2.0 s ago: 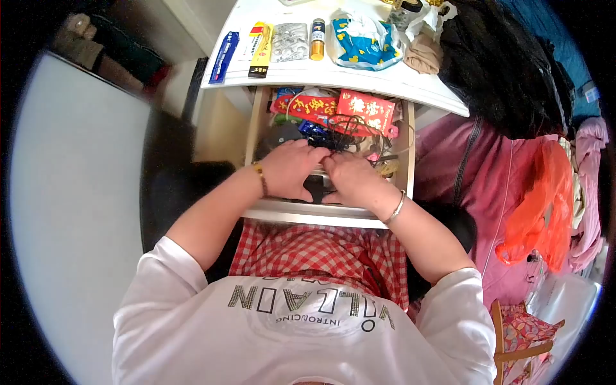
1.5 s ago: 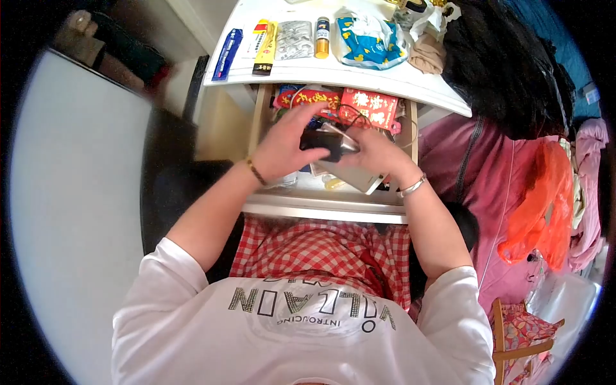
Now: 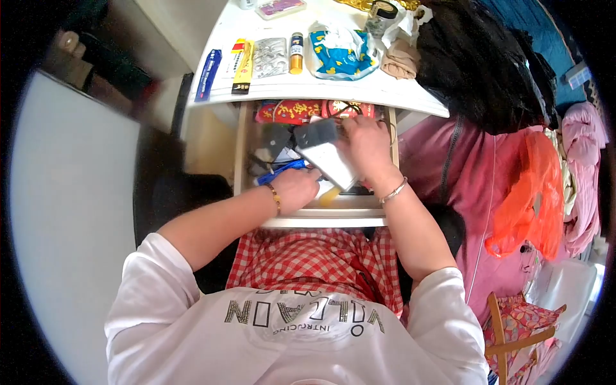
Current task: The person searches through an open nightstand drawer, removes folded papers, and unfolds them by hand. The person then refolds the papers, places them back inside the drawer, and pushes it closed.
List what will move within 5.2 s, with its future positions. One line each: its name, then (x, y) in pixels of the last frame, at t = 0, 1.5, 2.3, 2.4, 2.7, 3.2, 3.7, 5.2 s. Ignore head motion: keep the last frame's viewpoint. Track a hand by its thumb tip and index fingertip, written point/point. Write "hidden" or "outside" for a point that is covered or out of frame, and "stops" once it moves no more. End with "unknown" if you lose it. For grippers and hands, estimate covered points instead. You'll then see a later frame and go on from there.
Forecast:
stack of smartphones: (332, 164) (339, 171) (339, 171) (339, 171) (339, 171) (339, 171) (331, 137) (347, 149)
black power adapter: (316, 133) (313, 110) stops
long blue ointment box: (279, 172) hidden hidden hidden hidden (283, 162) (286, 141) (281, 134)
small pink packet: hidden hidden hidden hidden hidden (301, 172) (301, 172) (323, 144)
left hand: (305, 193)/(303, 190) (311, 140)/(321, 139) (302, 174)/(299, 164) (304, 176)/(302, 169) (298, 176)/(292, 167) (274, 170)/(279, 162) (280, 150)/(280, 138) (290, 175)/(293, 159)
right hand: (336, 146)/(344, 127) (327, 144)/(330, 137) outside outside outside (329, 88)/(328, 73) (338, 155)/(325, 125) (340, 130)/(348, 131)

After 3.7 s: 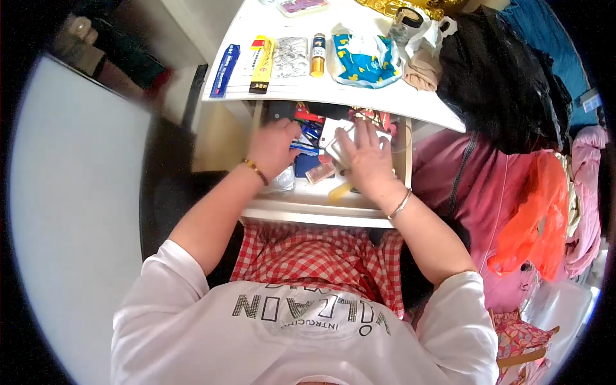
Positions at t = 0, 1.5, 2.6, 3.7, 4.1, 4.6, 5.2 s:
stack of smartphones: (346, 141) (360, 158) stops
clear plastic bag with white contents: (282, 179) (282, 179) (282, 179) (287, 127) (280, 129) (283, 123) (286, 123)
dark blue card packet: (306, 166) (306, 166) (316, 173) (291, 200) (284, 208) stops
small pink packet: (321, 172) (339, 149) (327, 161) hidden hidden hidden hidden
left hand: (296, 151)/(296, 139) (303, 176)/(308, 160) (291, 169)/(286, 160) (296, 129)/(297, 117) (293, 123)/(302, 109) (291, 112)/(302, 109) (294, 114)/(304, 111)
right hand: (353, 160)/(342, 129) (357, 136)/(364, 137) (350, 176)/(349, 175) (284, 180)/(265, 170) (305, 179)/(295, 168) (289, 172)/(290, 167) (293, 181)/(298, 177)

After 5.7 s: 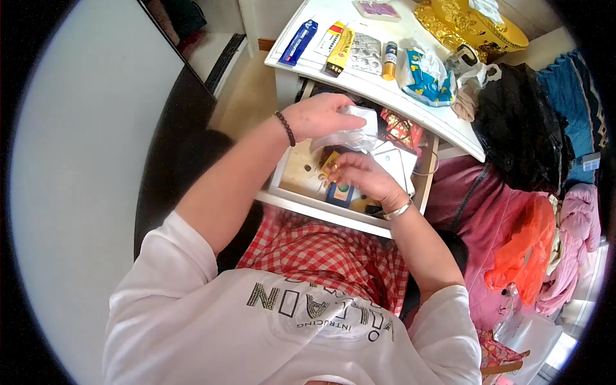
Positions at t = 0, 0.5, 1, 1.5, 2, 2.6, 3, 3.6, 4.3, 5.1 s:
clear plastic bag with white contents: (353, 129) (350, 136) (343, 127) (344, 123) (347, 127) (348, 127) (347, 119) (347, 119) (337, 147) (326, 183)
dark gray pouch: (350, 154) (359, 164) stops
cotton swabs: hidden hidden hidden hidden hidden hidden hidden hidden (377, 171) (373, 148)
left hand: (361, 125)/(357, 120) (353, 135)/(349, 120) (347, 125)/(341, 108) (347, 122)/(344, 106) (350, 126)/(345, 111) (354, 129)/(348, 113) (351, 120)/(345, 104) (351, 116)/(345, 104) (337, 148)/(338, 131) (369, 159)/(370, 163)
right hand: (337, 170)/(331, 170) (329, 192)/(328, 189) (321, 169)/(321, 169) (322, 148)/(309, 136) (320, 170)/(312, 160) (322, 170)/(312, 158) (320, 146)/(319, 141) (320, 193)/(316, 190) (388, 156)/(386, 155) (391, 151)/(383, 154)

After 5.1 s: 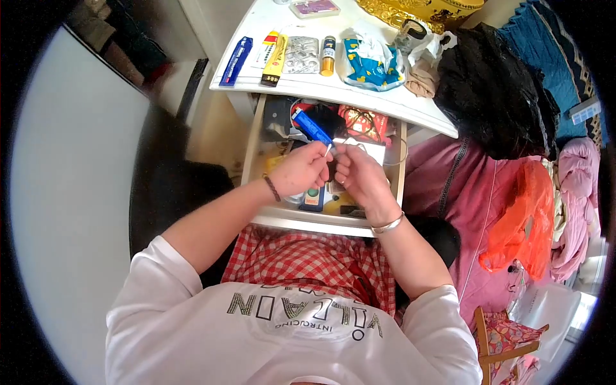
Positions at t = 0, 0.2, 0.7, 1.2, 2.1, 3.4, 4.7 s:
long blue ointment box: (312, 127) (312, 127) (312, 127) (312, 127) (312, 127) (320, 140) (321, 144)
dark gray pouch: (320, 166) (320, 166) (320, 166) (320, 166) hidden (319, 178) (313, 195)
cotton swabs: (330, 148) (336, 154) (324, 131) (295, 111) (335, 162) hidden (327, 177)
left hand: (327, 160)/(330, 163) (336, 159)/(335, 160) (324, 139)/(325, 148) (297, 120)/(303, 132) (321, 183)/(327, 167) (324, 143)/(305, 116) (280, 150)/(281, 142)
right hand: (350, 148)/(341, 152) (351, 145)/(336, 145) (346, 158)/(335, 171) (404, 363)/(403, 363) (356, 144)/(339, 148) (323, 179)/(333, 168) (329, 181)/(327, 163)

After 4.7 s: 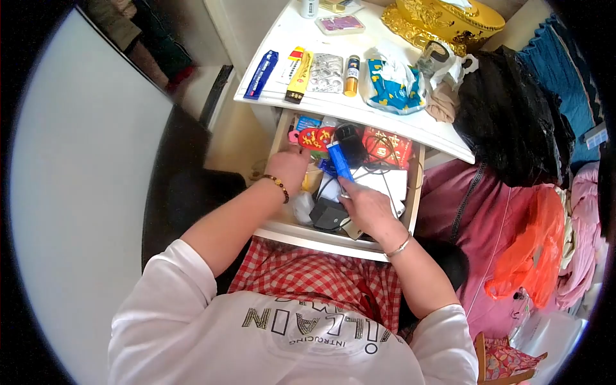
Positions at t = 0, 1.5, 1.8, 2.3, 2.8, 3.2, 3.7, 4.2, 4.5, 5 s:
long blue ointment box: (340, 163) (341, 161) (342, 162) (330, 147) stops
cotton swabs: (344, 195) (344, 195) (343, 195) (359, 177) (369, 176) (372, 177) (373, 177) (470, 168) (592, 139) (581, 100)
left hand: (299, 165)/(301, 156) (293, 172)/(299, 167) (298, 170)/(301, 170) (336, 172)/(342, 169) (343, 174)/(351, 168) (344, 173)/(351, 168) (342, 172)/(350, 178) (333, 152)/(339, 158) (321, 156)/(323, 154) (309, 149)/(310, 149)
right hand: (345, 199)/(344, 181) (345, 198)/(344, 180) (345, 198)/(345, 180) (348, 181)/(351, 172) (350, 179)/(353, 171) (353, 177)/(353, 175) (351, 180)/(352, 172) (450, 155)/(451, 148) (584, 123)/(581, 126) (570, 88)/(568, 95)

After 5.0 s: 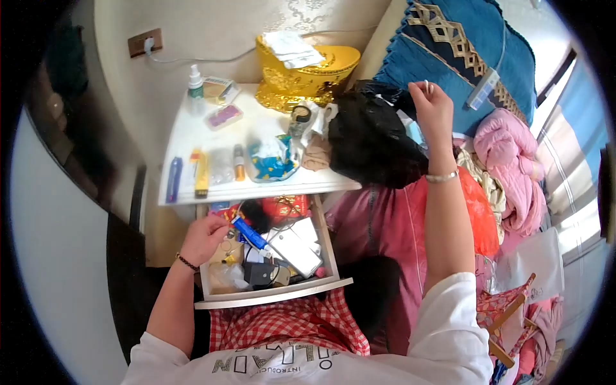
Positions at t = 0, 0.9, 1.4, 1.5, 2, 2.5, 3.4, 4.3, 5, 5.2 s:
long blue ointment box: (249, 233) (246, 233) (248, 232) (247, 233) (247, 233) (245, 234) (245, 234) (245, 234) (257, 249) (258, 240)
cotton swabs: (428, 88) (266, 251) (266, 252) (266, 252) (266, 251) (279, 238) (283, 238) (278, 230) (273, 238) (273, 239)
left hand: (225, 229)/(226, 229) (220, 253)/(222, 253) (222, 243)/(222, 240) (223, 242)/(221, 239) (230, 251)/(227, 247) (266, 253)/(266, 255) (236, 220)/(237, 217) (272, 252)/(271, 250) (257, 253)/(243, 236) (256, 254)/(245, 239)
right hand: (413, 86)/(415, 92) (270, 256)/(270, 256) (270, 259)/(272, 258) (270, 259)/(268, 252) (268, 257)/(271, 256) (273, 238)/(266, 242) (278, 229)/(274, 243) (275, 233)/(267, 238) (272, 237)/(274, 252) (268, 241)/(272, 256)

